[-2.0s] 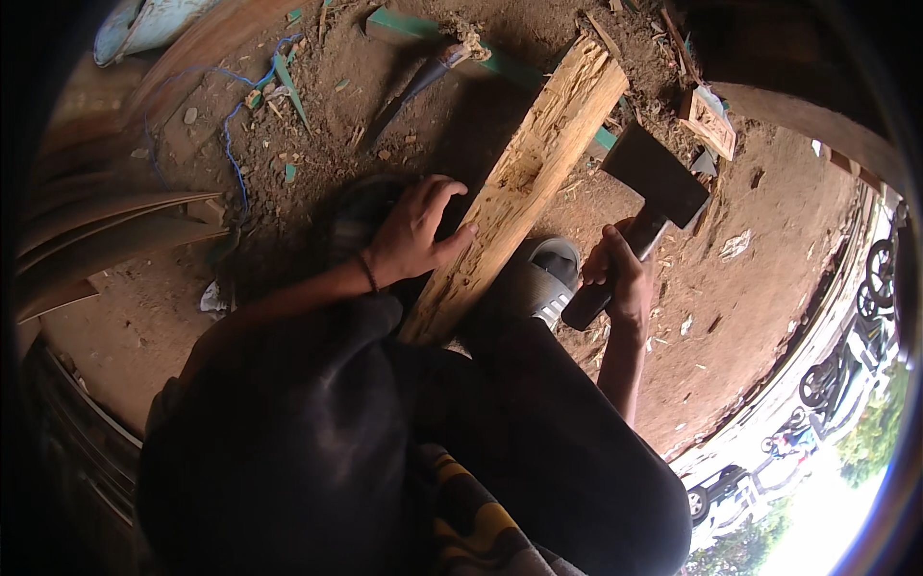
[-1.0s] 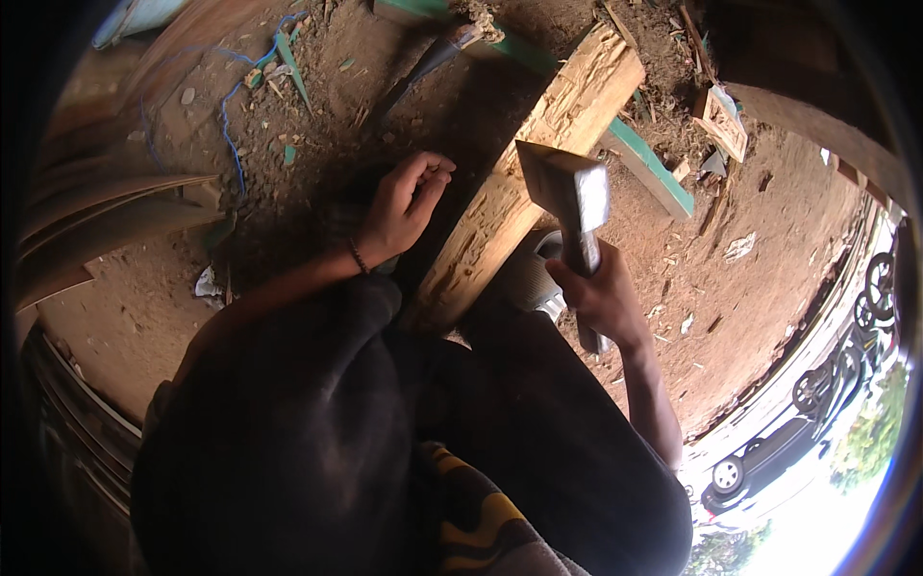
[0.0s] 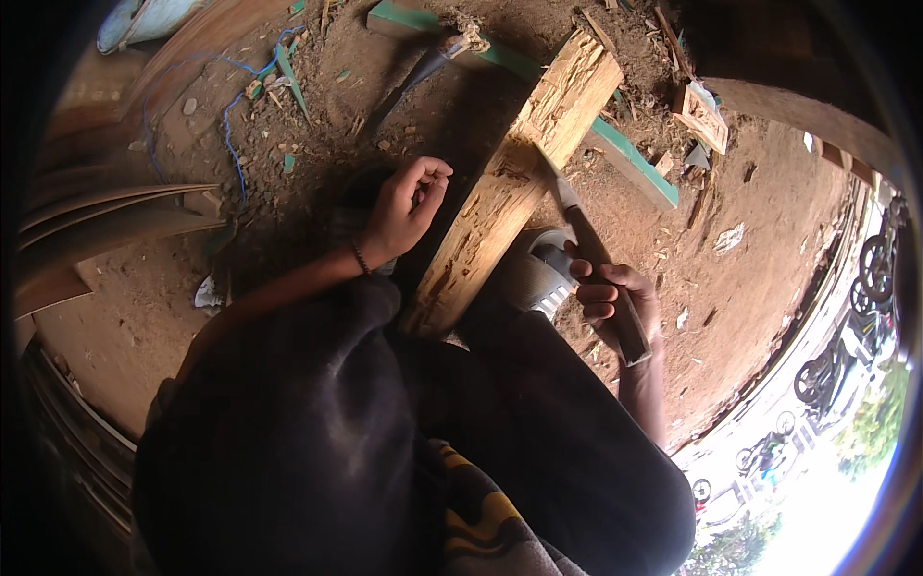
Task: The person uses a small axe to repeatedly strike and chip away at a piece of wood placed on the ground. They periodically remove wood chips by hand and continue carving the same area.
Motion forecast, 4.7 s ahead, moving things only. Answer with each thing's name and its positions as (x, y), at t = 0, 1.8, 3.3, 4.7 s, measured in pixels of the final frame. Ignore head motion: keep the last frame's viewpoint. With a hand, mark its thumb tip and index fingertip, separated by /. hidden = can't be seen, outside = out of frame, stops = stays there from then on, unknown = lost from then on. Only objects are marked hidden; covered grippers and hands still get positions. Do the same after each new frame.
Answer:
small axe with wooden handle: (578, 223) (573, 218) (745, 168) (796, 166)
left hand: (444, 183)/(448, 173) (423, 198)/(425, 187) (419, 195)/(425, 184) (418, 191)/(424, 180)
right hand: (616, 260)/(576, 236) (570, 318)/(584, 334) (694, 292)/(690, 290) (715, 320)/(702, 309)

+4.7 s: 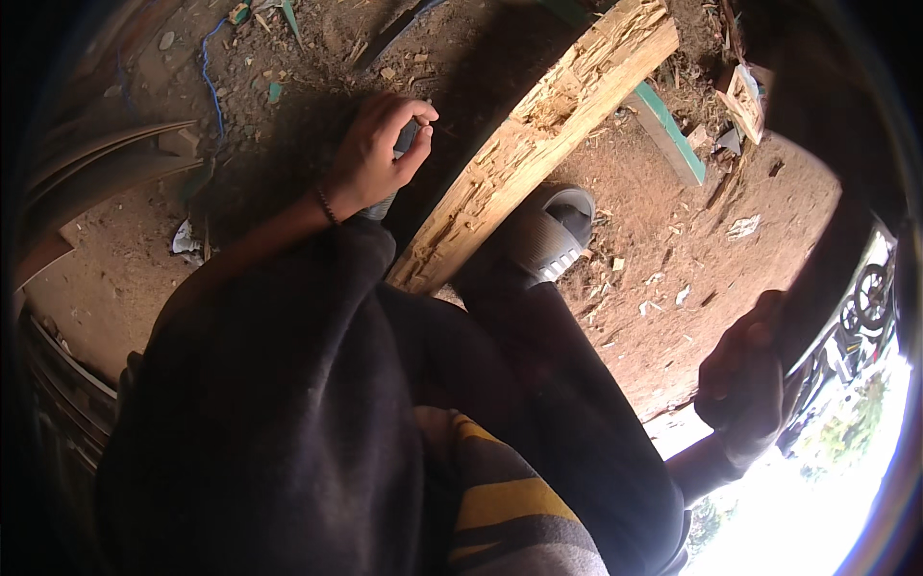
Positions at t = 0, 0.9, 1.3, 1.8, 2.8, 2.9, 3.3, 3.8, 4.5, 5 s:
small axe with wooden handle: (851, 202) (610, 173) (622, 183) (602, 191) (544, 208) (544, 208) (539, 219) (520, 232) stops
left hand: (424, 127)/(432, 116) (425, 129)/(430, 115) (427, 128)/(431, 116) (530, 143)/(548, 133) (547, 153)/(573, 137) (549, 153)/(573, 139) (539, 162)/(556, 153) (487, 209)/(498, 198) (482, 216)/(483, 209) (481, 211)/(485, 207)
right hand: (737, 329)/(724, 312) (587, 277)/(599, 288) (604, 246)/(607, 254) (587, 241)/(588, 244) (571, 275)/(571, 278) (570, 277)/(573, 280) (560, 289)/(562, 288) (542, 304)/(534, 294) stops

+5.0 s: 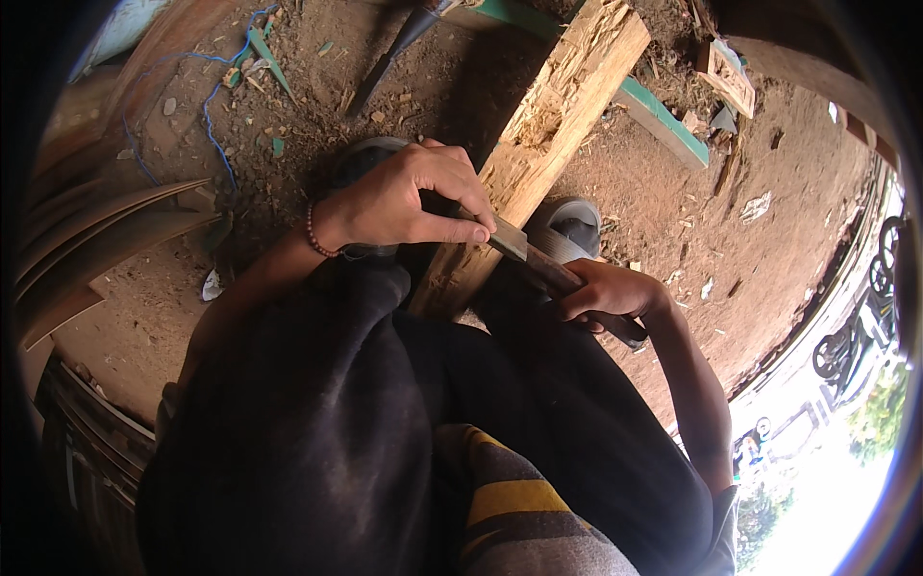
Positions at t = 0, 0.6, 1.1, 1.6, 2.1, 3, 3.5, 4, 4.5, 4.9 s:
small axe with wooden handle: (524, 251) (525, 250) (520, 224) (574, 169) (570, 172) (608, 218) (751, 207) (722, 208) (731, 225) (707, 165)
left hand: (478, 235)/(481, 230) (473, 230)/(485, 218) (433, 199)/(436, 194) (497, 170)/(503, 108) (510, 195)/(518, 148) (571, 233)/(598, 141) (722, 222)/(734, 157) (684, 212)/(703, 183) (703, 243)/(712, 212) (690, 183)/(683, 147)
right hand: (561, 313)/(552, 311) (562, 314)/(556, 310) (542, 289)/(529, 276) (578, 228)/(575, 228) (562, 235)/(554, 224) (572, 265)/(578, 230) (666, 182)/(689, 156) (786, 212)/(756, 158) (808, 176)/(783, 152) (746, 156)/(718, 135)

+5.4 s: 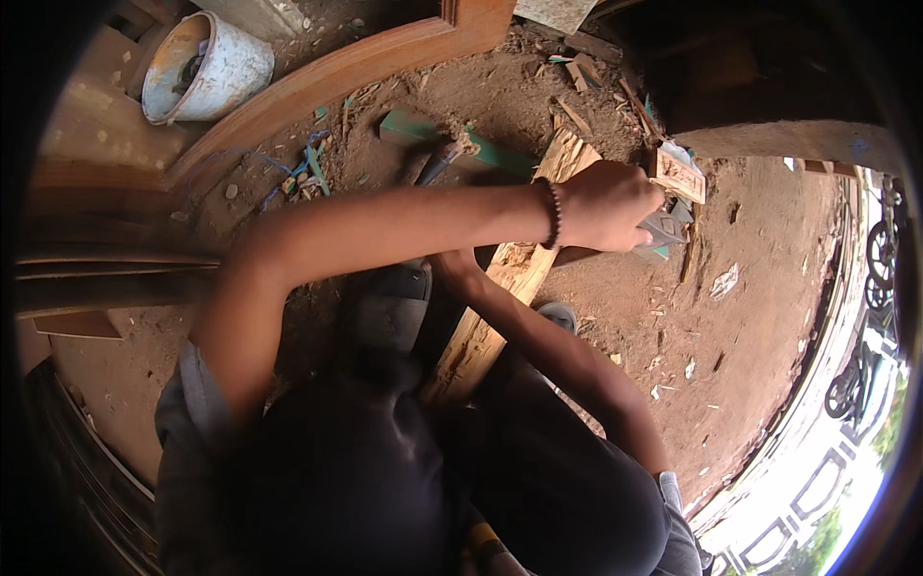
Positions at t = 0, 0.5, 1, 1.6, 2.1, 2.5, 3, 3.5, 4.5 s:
small axe with wooden handle: (656, 230) (660, 264) (640, 220) (631, 229) (629, 246) (633, 262) (628, 259) stops
claw hammer with dark handle: (437, 166) (451, 158) (614, 332) (675, 250) (698, 247) (702, 259) (668, 283) (665, 268) (720, 281)
left hand: (639, 240)/(631, 214) (645, 266)/(648, 237) (634, 224)/(619, 195) (614, 240)/(598, 214) (611, 263)/(603, 233) (616, 278)/(610, 249) (614, 273)/(609, 247) (613, 271)/(615, 243) (605, 267)/(600, 238)
right hand: (416, 230)/(416, 227) (421, 203)/(420, 196) (588, 382)/(592, 332) (661, 288)/(642, 281) (679, 298)/(658, 297) (684, 308)/(658, 306) (651, 332)/(633, 323) (640, 315)/(626, 316) (699, 329)/(676, 330)

